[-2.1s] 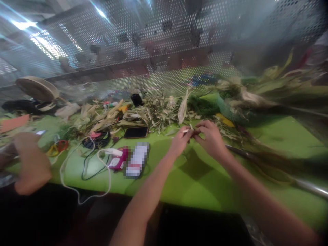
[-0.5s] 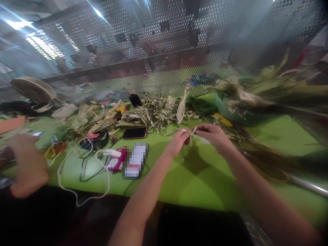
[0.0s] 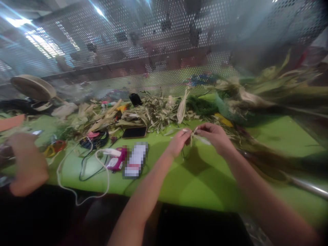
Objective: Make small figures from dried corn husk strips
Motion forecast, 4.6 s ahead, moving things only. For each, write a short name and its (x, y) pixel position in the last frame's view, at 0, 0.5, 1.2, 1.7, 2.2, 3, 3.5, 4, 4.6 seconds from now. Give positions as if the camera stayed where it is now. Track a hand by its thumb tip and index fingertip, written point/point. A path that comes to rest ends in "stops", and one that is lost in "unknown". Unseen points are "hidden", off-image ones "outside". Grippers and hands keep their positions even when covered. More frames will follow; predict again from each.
left hand: (192, 131)/(191, 138) (192, 131)/(192, 137) (193, 132)/(193, 134) (194, 132)/(193, 136) (188, 127)/(187, 131) (187, 128)/(188, 128) (192, 132)/(192, 132) stops
right hand: (196, 131)/(196, 131) (195, 131)/(198, 133) (197, 131)/(200, 133) (196, 132)/(197, 132) (193, 136)/(191, 133) (192, 134)/(193, 133) (197, 131)/(195, 131) (199, 127)/(200, 124) (197, 130)/(196, 130)

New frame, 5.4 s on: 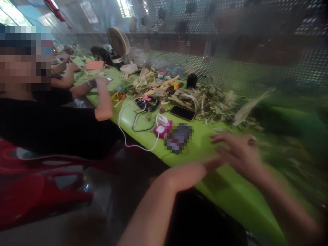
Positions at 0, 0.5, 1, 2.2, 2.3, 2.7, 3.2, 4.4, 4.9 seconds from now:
small twisted corn husk figure: (257, 142) (254, 143) (245, 134) (263, 144) (263, 145) (268, 141) (262, 143) (229, 117) (228, 115)
right hand: (219, 147)/(215, 143) (188, 148)/(184, 150) (244, 140)/(246, 135) (279, 141)/(276, 145) (278, 141)/(276, 145) (272, 142)/(270, 144) (267, 143)/(267, 145) (244, 150)/(240, 154) (257, 145)/(251, 140)

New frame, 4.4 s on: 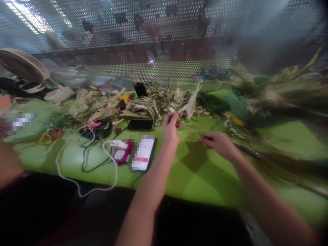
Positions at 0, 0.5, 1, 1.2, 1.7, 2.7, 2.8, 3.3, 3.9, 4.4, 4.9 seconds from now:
small twisted corn husk figure: (177, 116) (176, 115) (187, 118) (178, 116) (201, 157) stops
wide pale corn husk strip: hidden hidden hidden hidden hidden (200, 121) (200, 121) (197, 124) (201, 129) (198, 131) (197, 130)
left hand: (177, 113)/(175, 114) (178, 113)/(177, 115) (187, 117)/(187, 118) (178, 114)/(179, 116) (205, 149)/(203, 147) (195, 122)/(196, 122) (196, 122)/(197, 123) (201, 125)/(197, 130) (202, 127)/(200, 129) (204, 130)/(200, 128) (203, 130)/(200, 129)
right hand: (200, 139)/(200, 143) (205, 132)/(201, 128) (196, 144)/(192, 146) (199, 140)/(196, 141) (201, 132)/(201, 132) (195, 135)/(197, 139) (195, 136)/(197, 138) (204, 129)/(203, 129) (201, 132)/(202, 133) (202, 132)/(204, 131) (204, 132)/(204, 132)

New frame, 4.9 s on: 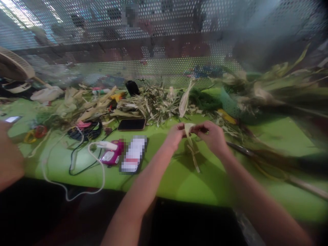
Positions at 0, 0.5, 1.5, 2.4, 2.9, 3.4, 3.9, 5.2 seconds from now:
wide pale corn husk strip: (188, 129) (196, 131) (197, 129) (191, 129) (196, 130) (194, 130) (201, 127) (195, 123)

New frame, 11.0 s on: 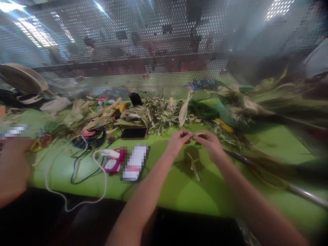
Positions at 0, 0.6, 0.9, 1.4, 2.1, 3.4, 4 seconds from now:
wide pale corn husk strip: (193, 137) (193, 137) (193, 137) (194, 135) (194, 135) (186, 132) (186, 132)
right hand: (193, 137)/(195, 137) (193, 138)/(194, 137) (194, 138)/(194, 138) (196, 137)/(196, 136) (197, 135)/(196, 135) (235, 150)/(231, 146) unknown

